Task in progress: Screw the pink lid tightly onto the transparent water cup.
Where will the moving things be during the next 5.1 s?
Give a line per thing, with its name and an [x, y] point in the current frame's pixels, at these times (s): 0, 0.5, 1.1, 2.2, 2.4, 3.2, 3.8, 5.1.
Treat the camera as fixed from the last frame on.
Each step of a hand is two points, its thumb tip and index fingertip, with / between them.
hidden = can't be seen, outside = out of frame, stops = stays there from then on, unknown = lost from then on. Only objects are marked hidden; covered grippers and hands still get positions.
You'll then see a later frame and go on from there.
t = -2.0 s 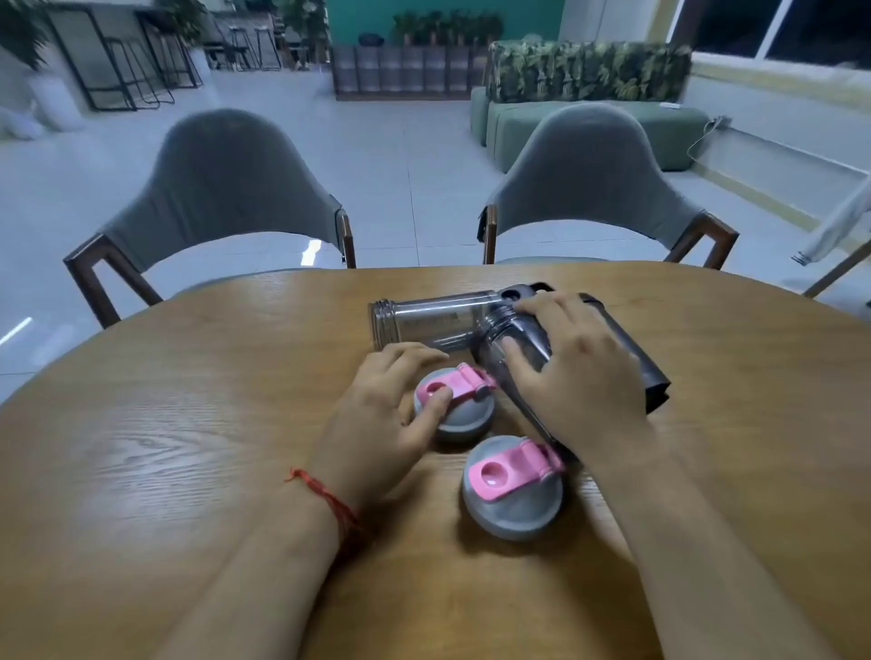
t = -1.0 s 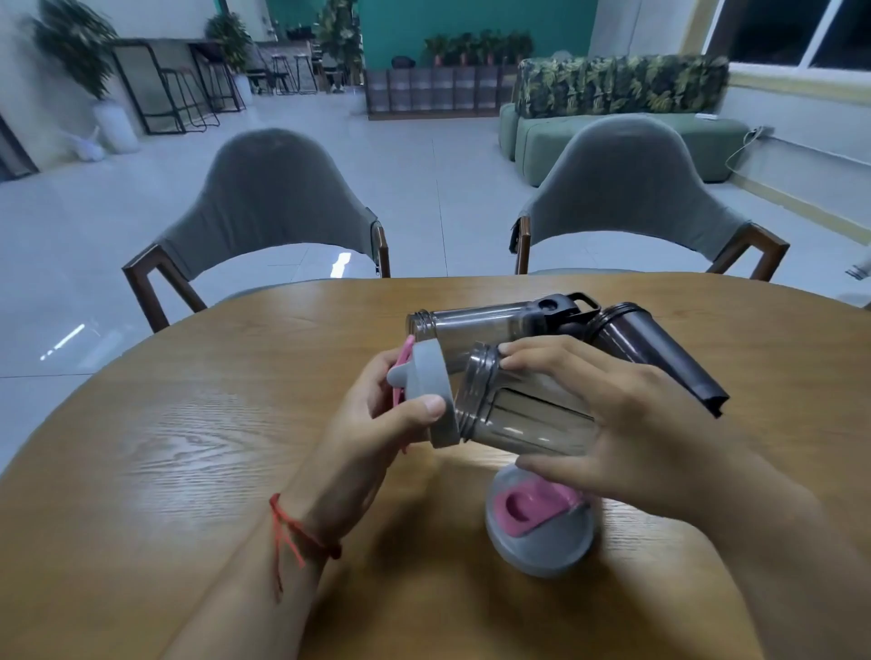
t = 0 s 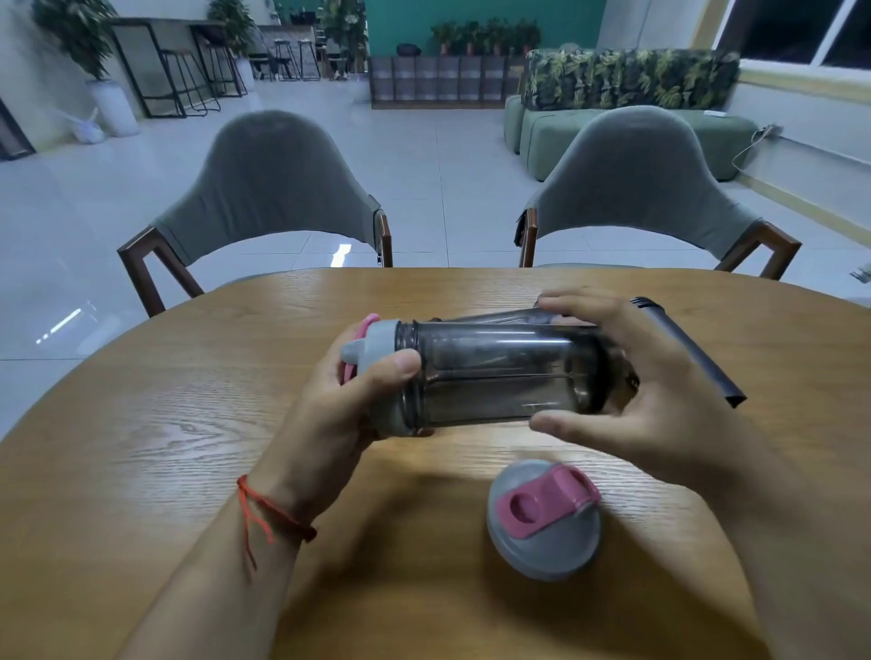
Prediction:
gray lid with pink flip cap: [384, 377] [391, 381] [391, 380] [397, 373] [377, 385] [397, 383] [371, 354] [179, 310]
transparent shaker cup: [506, 373] [515, 380] [514, 371] [512, 373] [491, 365] [512, 379] [477, 358] [216, 388]
left hand: [413, 371]/[405, 342] [428, 383]/[410, 339] [425, 372]/[417, 339] [425, 382]/[404, 335] [404, 338]/[420, 348] [424, 347]/[421, 352] [418, 346]/[383, 297] [275, 439]/[247, 421]
right hand: [538, 431]/[543, 312] [550, 425]/[547, 338] [563, 394]/[554, 325] [582, 319]/[552, 375] [564, 344]/[545, 341] [572, 331]/[554, 351] [504, 385]/[509, 318] [357, 386]/[358, 321]

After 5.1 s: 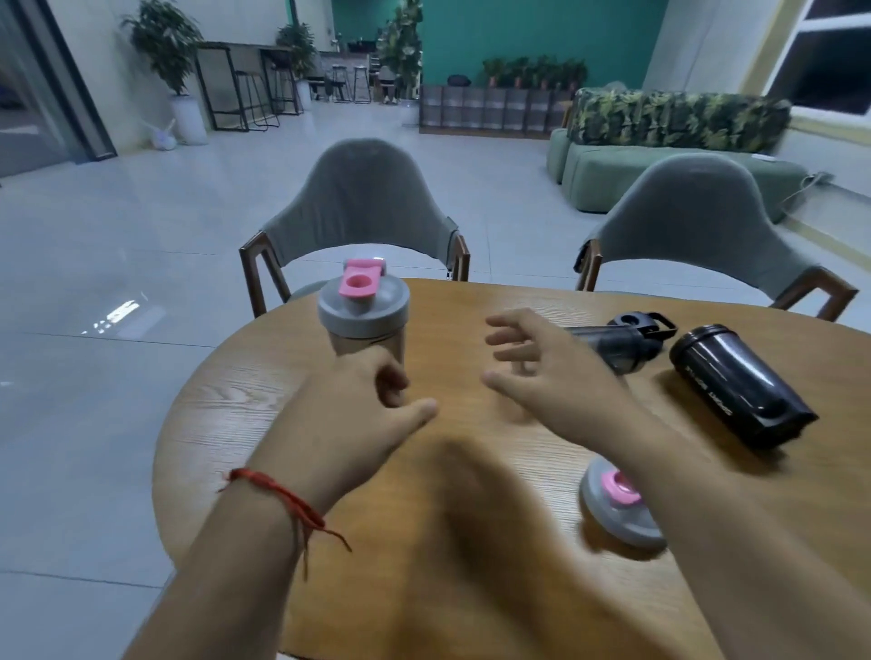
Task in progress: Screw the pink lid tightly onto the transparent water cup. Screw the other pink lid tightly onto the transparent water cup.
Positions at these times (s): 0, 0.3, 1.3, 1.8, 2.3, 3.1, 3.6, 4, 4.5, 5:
gray lid with pink flip cap: [622, 501] [622, 501] [499, 364] [506, 380] [504, 396] [471, 370] [466, 368] [478, 370] [462, 366] [458, 370]
transparent shaker cup: [588, 348] [577, 358] [611, 384] [598, 390] [608, 417] [599, 382] [601, 381] [593, 390] [580, 375] [570, 371]
left hand: [445, 404]/[417, 389] [595, 483]/[578, 416] [561, 388]/[504, 323] [557, 394]/[514, 334] [545, 442]/[528, 353] [513, 370]/[492, 344] [508, 357]/[493, 344] [520, 383]/[493, 329] [508, 365]/[482, 339] [504, 355]/[489, 342]
right hand: [492, 373]/[492, 322] [606, 385]/[581, 336] [602, 419]/[605, 344] [579, 429]/[588, 341] [600, 444]/[577, 366] [626, 392]/[615, 362] [626, 401]/[623, 348] [631, 372]/[602, 381] [619, 381]/[603, 347] [627, 364]/[605, 360]

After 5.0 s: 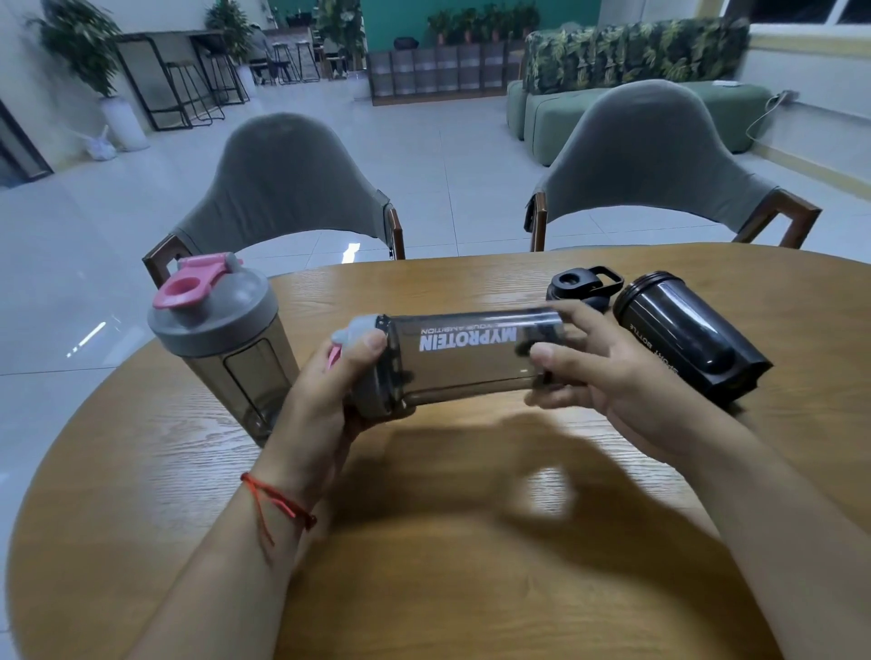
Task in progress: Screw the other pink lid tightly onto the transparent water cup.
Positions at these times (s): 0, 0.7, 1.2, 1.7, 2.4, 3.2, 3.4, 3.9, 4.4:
gray lid with pink flip cap: [365, 366] [359, 371] [378, 370] [370, 377] [379, 379] [390, 364] [392, 341] [385, 275] [354, 279]
transparent shaker cup: [476, 354] [461, 349] [484, 370] [475, 361] [483, 369] [498, 376] [486, 367] [389, 357] [385, 358]
left hand: [389, 348]/[391, 331] [371, 332]/[402, 340] [392, 342]/[402, 343] [392, 335]/[416, 347] [398, 338]/[418, 354] [421, 375]/[394, 303] [437, 358]/[372, 277] [379, 315]/[322, 258] [411, 334]/[402, 306]
right hand: [539, 337]/[524, 333] [532, 355]/[520, 323] [543, 332]/[527, 363] [541, 324]/[521, 352] [540, 327]/[522, 361] [539, 326]/[529, 400] [515, 345]/[506, 327] [383, 390]/[412, 346] [437, 382]/[453, 305]

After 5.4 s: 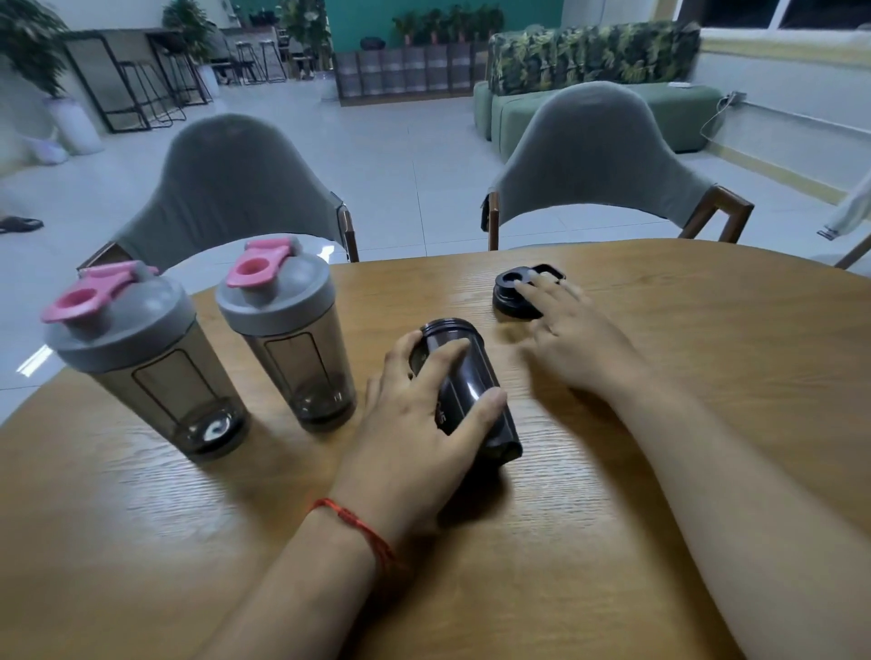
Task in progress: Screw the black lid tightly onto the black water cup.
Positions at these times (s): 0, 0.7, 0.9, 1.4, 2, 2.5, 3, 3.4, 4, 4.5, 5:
black shaker cup: [465, 389] [471, 391] [469, 351] [471, 356] [466, 374] [461, 354] [464, 363] [464, 374] [488, 380] [488, 375] [466, 366]
black lid with loop handle: [524, 290] [584, 322] [588, 314] [569, 313] [558, 324] [549, 320] [558, 335] [558, 333] [581, 368] [581, 358] [556, 318]
left hand: [501, 399]/[471, 339] [485, 441]/[440, 369] [477, 407]/[432, 338] [479, 408]/[446, 331] [463, 395]/[451, 358] [475, 411]/[441, 332] [470, 419]/[445, 342] [436, 359]/[453, 377] [485, 410]/[462, 357] [497, 420]/[456, 358] [424, 343]/[439, 368]
right hand: [533, 321]/[516, 282] [558, 335]/[577, 305] [604, 301]/[579, 287] [572, 315]/[552, 284] [564, 333]/[537, 300] [584, 303]/[536, 310] [551, 335]/[533, 304] [569, 339]/[536, 299] [569, 321]/[537, 297] [557, 327]/[526, 329] [548, 362]/[531, 304]

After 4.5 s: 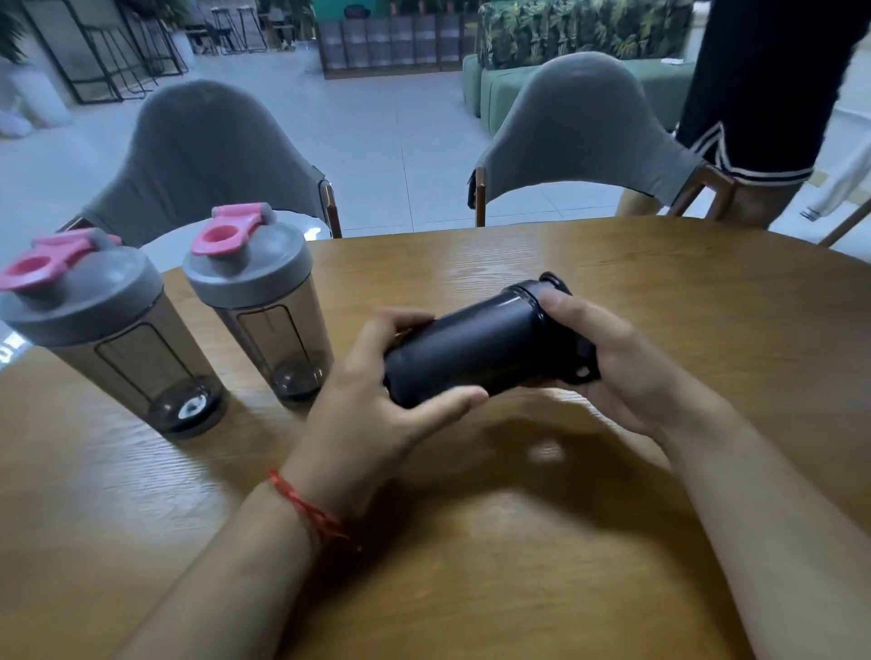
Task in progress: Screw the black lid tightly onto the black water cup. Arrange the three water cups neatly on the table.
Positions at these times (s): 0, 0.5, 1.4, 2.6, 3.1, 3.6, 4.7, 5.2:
gray lid with pink flip cap: [78, 287] [78, 287] [78, 287] [78, 287] [55, 282] [40, 195] [52, 189] [52, 189]
transparent shaker cup: [140, 369] [140, 369] [140, 369] [140, 369] [119, 374] [95, 276] [103, 263] [103, 263]
gray lid with pink flip cap: [248, 256] [248, 256] [248, 256] [248, 256] [248, 256] [248, 256] [248, 256] [182, 187]
transparent shaker cup: [280, 340] [280, 340] [280, 340] [280, 340] [280, 340] [280, 340] [280, 340] [217, 275]
black shaker cup: [470, 348] [447, 340] [447, 324] [465, 345] stops
black lid with loop handle: [561, 327] [534, 285] [524, 251] [489, 246] stops
left hand: [477, 392]/[437, 330] [403, 314]/[419, 342] [437, 324]/[406, 317] [124, 354]/[119, 340] outside outside [228, 357]/[197, 291] [196, 319]/[165, 287]
right hand: [538, 298]/[508, 302] [528, 332]/[513, 275] [514, 293]/[499, 286] [294, 260]/[321, 157] [7, 358]/[18, 238] [30, 250]/[27, 162] [138, 224]/[177, 181] [164, 236]/[183, 158]

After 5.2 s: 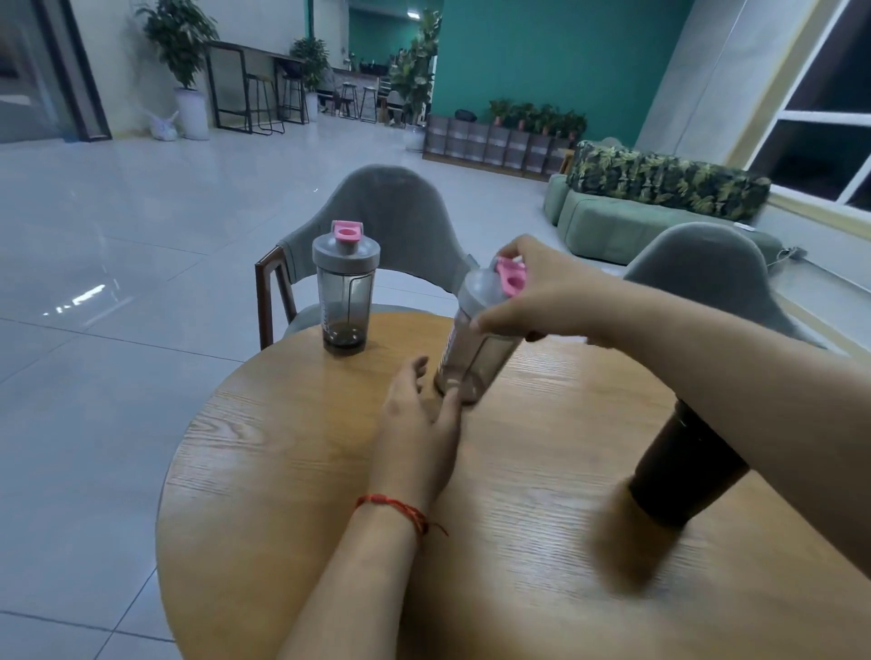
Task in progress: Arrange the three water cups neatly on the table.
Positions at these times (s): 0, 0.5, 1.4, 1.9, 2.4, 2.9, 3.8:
gray lid with pink flip cap: [495, 293] [420, 243] [407, 250] stops
transparent shaker cup: [472, 357] [412, 301] [403, 311] stops
black shaker cup: [687, 465] [687, 465] [687, 465] [687, 465] [688, 470] [558, 373] [458, 312]
black lid with loop handle: [731, 406] [731, 406] [731, 406] [731, 406] [712, 403] [604, 304] [464, 258]
left hand: [455, 390]/[425, 353] [402, 366]/[365, 345] [407, 368]/[382, 351] [577, 429]/[556, 396] [700, 507]/[657, 423] [582, 401]/[536, 353] [448, 382]/[419, 351]
right hand: [482, 328]/[496, 270] [404, 266]/[419, 224] [391, 277]/[406, 218] [574, 315]/[581, 275] [734, 464]/[703, 390] [584, 326]/[576, 283] [444, 281]/[461, 247]

